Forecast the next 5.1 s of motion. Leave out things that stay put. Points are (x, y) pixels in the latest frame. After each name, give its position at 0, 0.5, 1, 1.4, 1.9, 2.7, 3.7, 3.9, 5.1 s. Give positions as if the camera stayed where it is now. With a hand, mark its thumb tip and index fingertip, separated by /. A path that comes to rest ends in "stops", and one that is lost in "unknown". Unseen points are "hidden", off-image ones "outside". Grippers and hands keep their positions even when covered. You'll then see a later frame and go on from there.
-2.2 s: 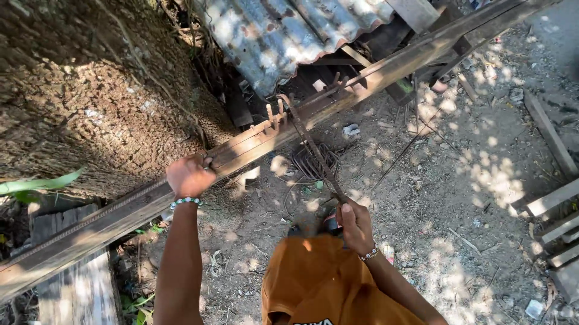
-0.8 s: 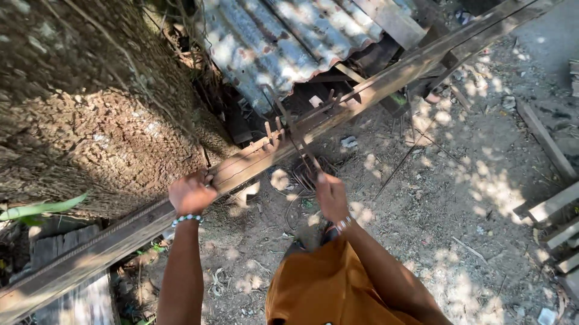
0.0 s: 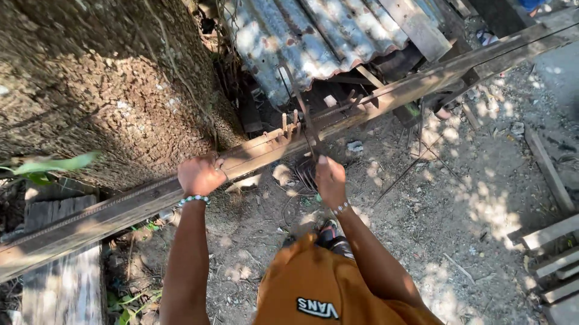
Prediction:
rusty metal hacksaw: (305, 116) (313, 133) (309, 131) (315, 131) (321, 150) (321, 157) (325, 155) (302, 113) (314, 137)
right hand: (325, 155)/(320, 180) (335, 170)/(330, 195) (341, 178)/(328, 205) (342, 174)/(333, 201) (347, 200)/(340, 222) (350, 217)/(340, 232) (353, 200)/(339, 222) (325, 150)/(321, 177) (325, 186)/(335, 207)

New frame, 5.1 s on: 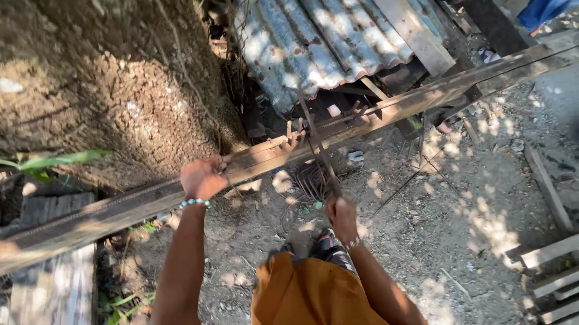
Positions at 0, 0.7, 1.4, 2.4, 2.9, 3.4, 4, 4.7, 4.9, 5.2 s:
rusty metal hacksaw: (318, 146) (313, 135) (303, 120) (312, 147) (309, 125) (327, 175) (316, 160) (311, 138) (322, 178) (311, 139)
left hand: (226, 169)/(215, 177) (226, 170)/(218, 170) (219, 171)/(214, 176) (218, 174)/(216, 174) (217, 173)/(214, 173) (223, 170)/(216, 165) (238, 176)/(216, 172) stops
right hand: (327, 195)/(336, 217) (330, 180)/(328, 207) (322, 159)/(321, 187) (316, 199)/(317, 207) (322, 159)/(317, 179) (349, 230)/(344, 245) (332, 201)/(325, 216) (324, 174)/(318, 195) (339, 222)/(334, 237) (325, 178)/(323, 198)

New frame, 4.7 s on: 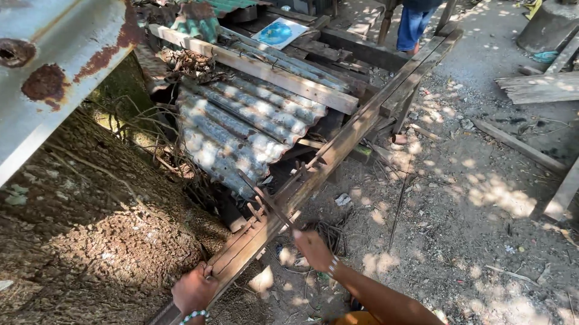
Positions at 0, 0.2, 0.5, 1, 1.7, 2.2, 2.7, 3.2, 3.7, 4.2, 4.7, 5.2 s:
rusty metal hacksaw: (272, 207) (297, 234) (271, 207) (300, 233) (290, 224) (263, 196) (298, 232) (273, 204) (297, 228) (289, 222) (261, 200) (305, 234)
left hand: (229, 271)/(205, 292) (226, 271)/(207, 290) (228, 271)/(206, 286) (207, 275)/(206, 274) (205, 277)/(207, 287) (211, 272)/(208, 279) (205, 280)/(206, 287) (206, 281)/(211, 275) (209, 279)/(208, 278) (210, 276)/(210, 283) (213, 274)/(210, 280) (210, 283)/(210, 278)
right hand: (297, 231)/(303, 252) (329, 267)/(334, 284) (298, 234)/(306, 252) (336, 269)/(338, 289) (319, 255)/(326, 274) (295, 216)/(300, 235) (336, 269)/(346, 287) (303, 227)/(317, 247) (335, 262)/(338, 283) (318, 250)/(328, 270) (289, 225)/(304, 239) (343, 267)/(355, 289)

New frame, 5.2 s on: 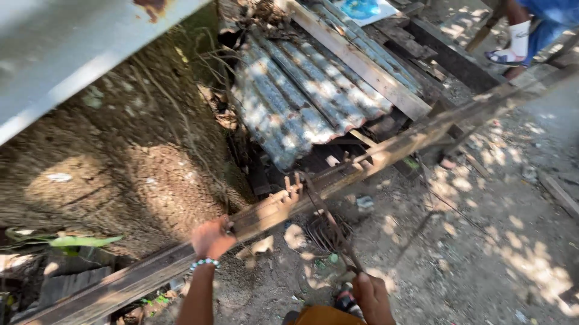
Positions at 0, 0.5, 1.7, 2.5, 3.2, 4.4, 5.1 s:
rusty metal hacksaw: (333, 226) (310, 185) (311, 187) (313, 193) (322, 211) (312, 197) (305, 174)
right hand: (362, 273)/(365, 297) (328, 220)/(329, 243) (330, 221)/(336, 241) (327, 225)/(332, 244) (340, 247)/(342, 270) (331, 235)/(328, 257) (319, 201)/(324, 225)

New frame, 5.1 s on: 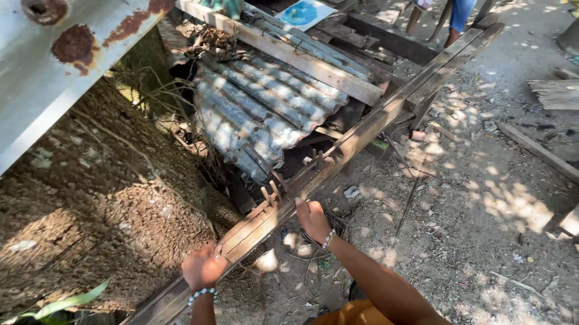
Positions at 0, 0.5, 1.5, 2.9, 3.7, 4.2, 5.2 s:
rusty metal hacksaw: (277, 178) (303, 212) (279, 185) (305, 211) (305, 214) (301, 209) (313, 223)
left hand: (217, 253)/(214, 249) (218, 256)/(216, 260) (219, 255)/(212, 266) (223, 254)/(216, 256) (217, 250)/(216, 260) (215, 254)/(217, 259) (215, 265)/(220, 262)
right hand: (296, 199)/(308, 220) (330, 240)/(338, 263) (298, 210)/(310, 228) (334, 246)/(345, 263) (335, 248)/(346, 267) (328, 240)/(334, 261) (352, 265)/(357, 288)

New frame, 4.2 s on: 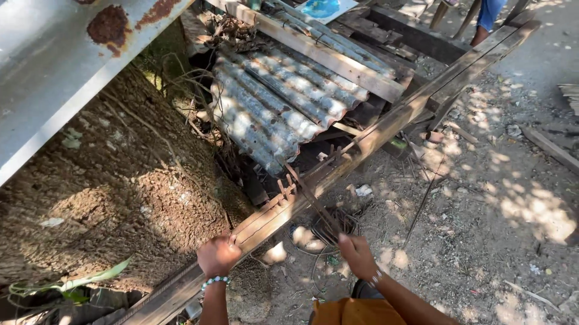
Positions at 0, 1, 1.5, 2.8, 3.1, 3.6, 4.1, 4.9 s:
rusty metal hacksaw: (316, 203) (327, 218) (297, 178) (312, 198) (294, 179) (319, 205) stops
right hand: (341, 236)/(346, 258) (365, 263)/(368, 286) (324, 208)/(329, 234) (339, 229)/(346, 251) (315, 211)/(328, 228) (347, 236)/(350, 259) (357, 250)/(359, 275) (358, 249)/(363, 276)

